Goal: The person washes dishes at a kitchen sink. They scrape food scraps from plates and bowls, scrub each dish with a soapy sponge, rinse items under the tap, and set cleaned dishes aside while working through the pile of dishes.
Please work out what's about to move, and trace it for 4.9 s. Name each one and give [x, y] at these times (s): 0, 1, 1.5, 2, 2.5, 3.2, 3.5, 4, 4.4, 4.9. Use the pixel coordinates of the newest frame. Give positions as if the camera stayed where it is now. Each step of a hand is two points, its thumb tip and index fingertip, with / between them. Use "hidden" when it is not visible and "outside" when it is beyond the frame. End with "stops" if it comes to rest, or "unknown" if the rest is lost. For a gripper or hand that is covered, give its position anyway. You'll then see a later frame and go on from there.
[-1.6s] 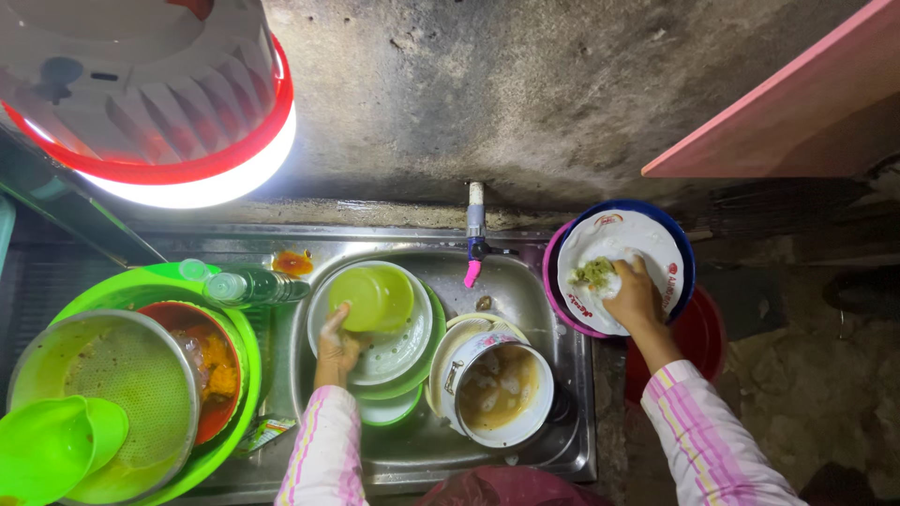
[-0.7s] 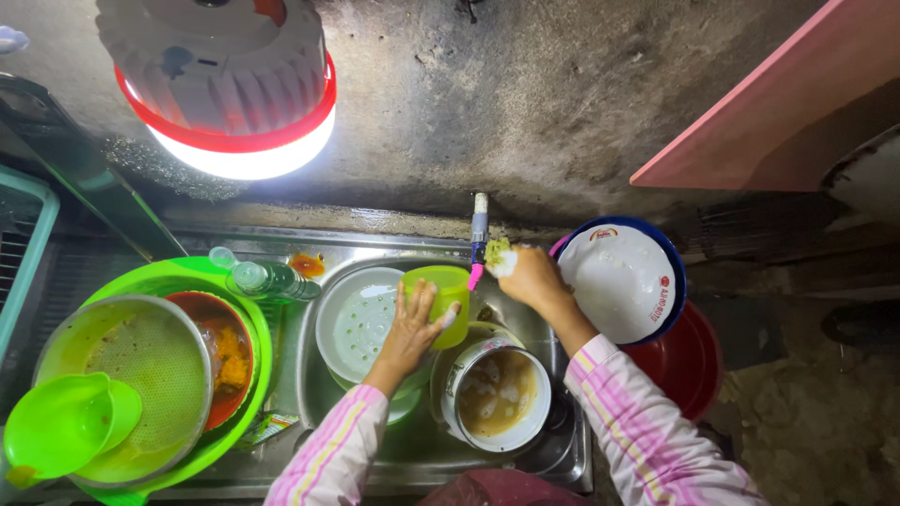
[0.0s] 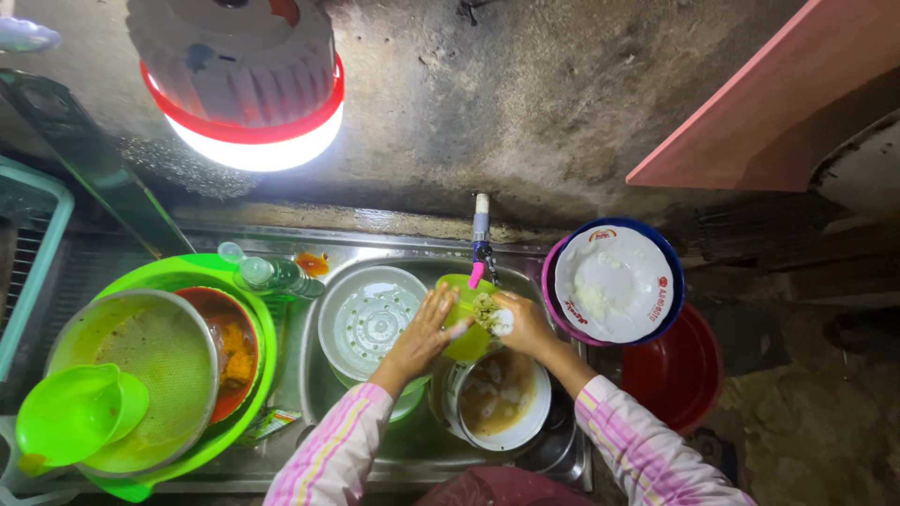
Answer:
yellow-green plastic cup: [461, 318] [463, 296] [411, 307] [425, 334] [467, 392] [461, 380] [444, 374] [461, 352] [471, 366] [472, 357]
soapy green scrubbing sponge: [488, 312] [488, 267] [523, 264] [481, 333] [453, 362] [450, 397] [449, 414] [456, 400] [467, 417] [449, 410]
left hand: [445, 349]/[473, 316] [455, 290]/[448, 278] [430, 347]/[405, 288] [427, 346]/[387, 302] [454, 404]/[425, 351] [472, 393]/[435, 357] [443, 366]/[418, 323] [442, 368]/[427, 323] [447, 374]/[430, 336] [442, 376]/[443, 346]
right hand: [491, 323]/[490, 295] [490, 272]/[493, 258] [522, 276]/[534, 251] [485, 332]/[480, 307] [432, 387]/[423, 366] [435, 411]/[427, 382] [467, 449]/[445, 433] [462, 418]/[439, 387] [476, 434]/[466, 417] [462, 432]/[458, 413]

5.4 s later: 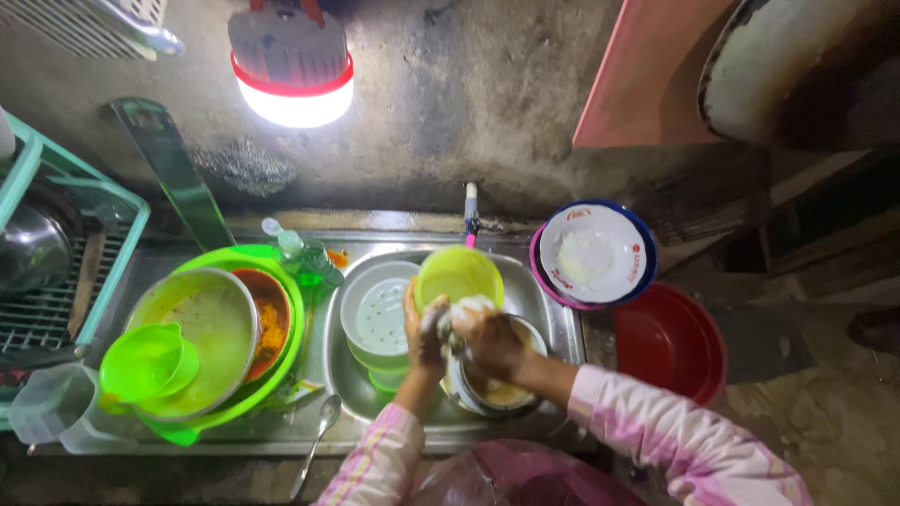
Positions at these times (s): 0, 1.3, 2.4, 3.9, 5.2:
yellow-green plastic cup: [458, 282] [453, 329] [439, 284] [501, 285] [608, 245]
soapy green scrubbing sponge: [457, 323] [436, 364] [456, 289] [544, 267] [656, 276]
left hand: [441, 302]/[422, 275] [428, 313]/[440, 317] [444, 327]/[456, 313] [516, 301]/[516, 293] [485, 309]/[479, 295]
right hand: [460, 341]/[460, 330] [456, 382]/[429, 348] [438, 317]/[437, 289] [553, 264]/[550, 249] [663, 234]/[660, 238]

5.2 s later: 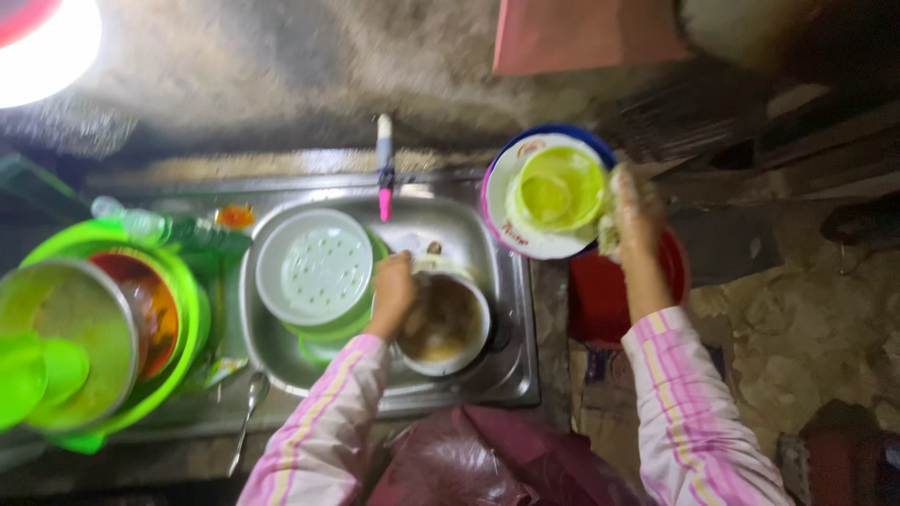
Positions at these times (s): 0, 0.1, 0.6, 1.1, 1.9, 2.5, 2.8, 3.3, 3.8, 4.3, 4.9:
soapy green scrubbing sponge: [612, 225] [619, 224] [559, 296] [578, 182] [548, 190] stops
white enamel pot with black handles: [442, 322] [439, 321] [438, 322] [416, 304] [414, 264] [404, 246] [400, 251] [396, 215] [404, 228] [397, 242] [401, 245]
left hand: [419, 267]/[411, 251] [401, 302]/[384, 289] [402, 334]/[385, 302] [380, 330]/[378, 309] [376, 280]/[375, 273] [385, 267]/[376, 256] [410, 260]/[414, 241] [382, 247]/[397, 250] [385, 255]/[395, 246] [367, 250]/[340, 214] [361, 264]/[360, 241]
right hand: [624, 175]/[621, 176] [634, 177]/[632, 177] [568, 251]/[568, 242] [567, 148]/[577, 141] [406, 188]/[425, 187] [396, 286]/[396, 281] [395, 287]/[392, 288] [402, 254]/[398, 253] [388, 269]/[383, 261] [375, 266]/[377, 265] [386, 262]/[376, 250]

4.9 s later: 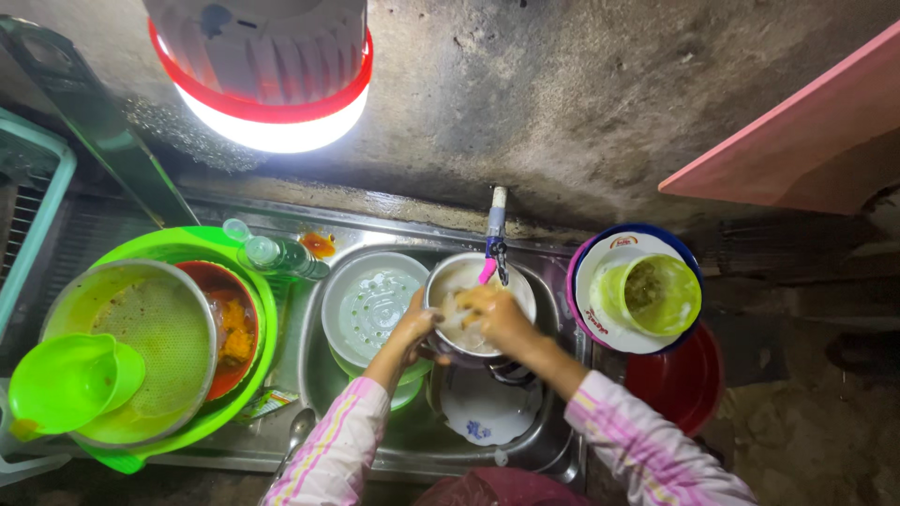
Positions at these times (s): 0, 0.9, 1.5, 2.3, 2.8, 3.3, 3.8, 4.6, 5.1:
soapy green scrubbing sponge: [644, 290] [644, 290] [644, 290] [644, 290] [644, 290] [642, 284] [641, 278] [455, 418] [458, 405]
white enamel pot with black handles: [480, 308] [480, 306] [444, 322] [422, 283] [412, 295] [415, 328] [453, 345] [472, 382] [492, 395]
left hand: [441, 320]/[435, 293] [446, 324]/[431, 284] [412, 340]/[395, 300] [468, 385]/[446, 318] [392, 344]/[358, 321] [378, 370]/[380, 349] [383, 353]/[403, 332] [400, 378]/[404, 346] [429, 378]/[424, 355]
right hand: [470, 324]/[461, 310] [465, 306]/[456, 299] [465, 335]/[470, 309] [481, 283]/[468, 279] [479, 325]/[465, 319] [646, 251]/[654, 238] [628, 277]/[639, 260] [449, 430]/[444, 412] [443, 400]/[425, 389]

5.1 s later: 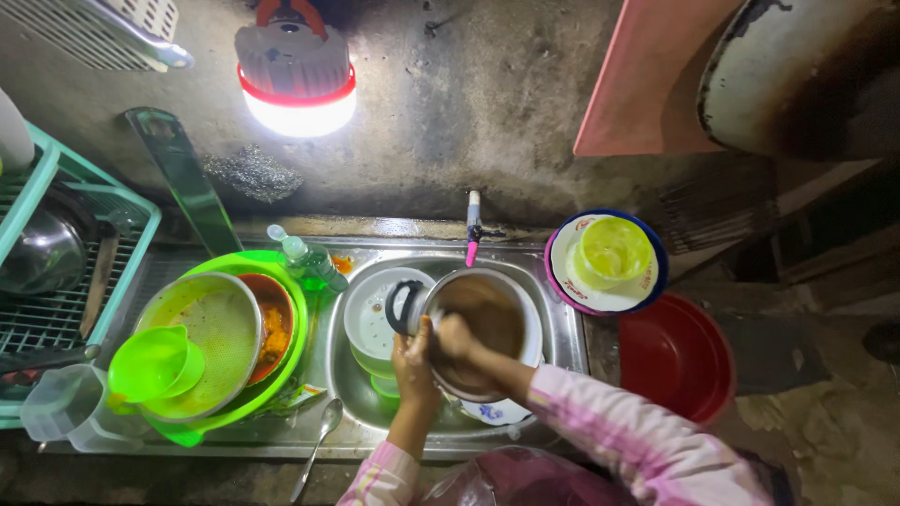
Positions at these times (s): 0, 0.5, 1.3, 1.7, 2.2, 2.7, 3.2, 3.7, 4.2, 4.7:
soapy green scrubbing sponge: [445, 326] [438, 291] [444, 301] [475, 275] [443, 281] [441, 278] [464, 279] [458, 279] [431, 340] [473, 311]
white enamel pot with black handles: [478, 332] [476, 339] [462, 341] [458, 320] [462, 332] [456, 324] [452, 322] [455, 330] [460, 321] [449, 322]
left hand: [423, 317]/[421, 309] [424, 316]/[425, 304] [416, 316]/[413, 312] [414, 326]/[399, 307] [414, 335]/[402, 290] [405, 323]/[393, 279] [410, 311]/[389, 290] [405, 314]/[396, 297] [420, 315]/[406, 299] [415, 311]/[392, 294]
right hand: [438, 338]/[424, 335] [442, 314]/[433, 292] [460, 286]/[445, 278] [492, 270]/[479, 255] [448, 275]/[440, 261] [459, 275]/[452, 257] [469, 305]/[460, 295] [459, 304]/[462, 296] [423, 344]/[424, 350] [442, 358]/[447, 365]

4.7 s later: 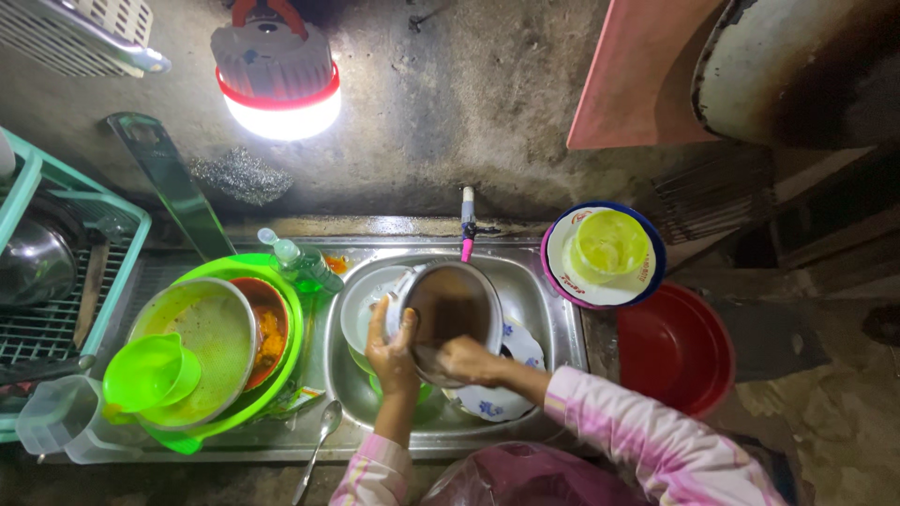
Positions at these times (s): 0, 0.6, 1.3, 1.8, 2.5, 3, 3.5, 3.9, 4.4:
soapy green scrubbing sponge: [469, 310] [513, 276] [428, 276] [445, 274] [475, 278] [465, 301] [445, 307] [414, 375] [352, 411]
white enamel pot with black handles: [444, 322] [443, 311] [443, 327] [443, 329] [450, 351] [441, 342] [404, 376] [342, 431] [273, 500]
metal spoon: [319, 447] [319, 447] [319, 447] [319, 447] [319, 447] [319, 447] [319, 447] [322, 437] [326, 425]
left hand: [410, 312]/[387, 296] [390, 318]/[390, 292] [414, 329]/[415, 319] [421, 330]/[431, 337] [401, 336]/[404, 319] [405, 339]/[407, 320] [452, 417]/[449, 395] [389, 461]/[386, 453] outside
right hand: [440, 357]/[445, 364] [498, 297]/[497, 277] [427, 295]/[423, 276] [441, 272]/[440, 255] [464, 291]/[470, 268] [445, 315]/[452, 283] [432, 326]/[439, 302] [400, 369]/[398, 359] [353, 414]/[340, 399]

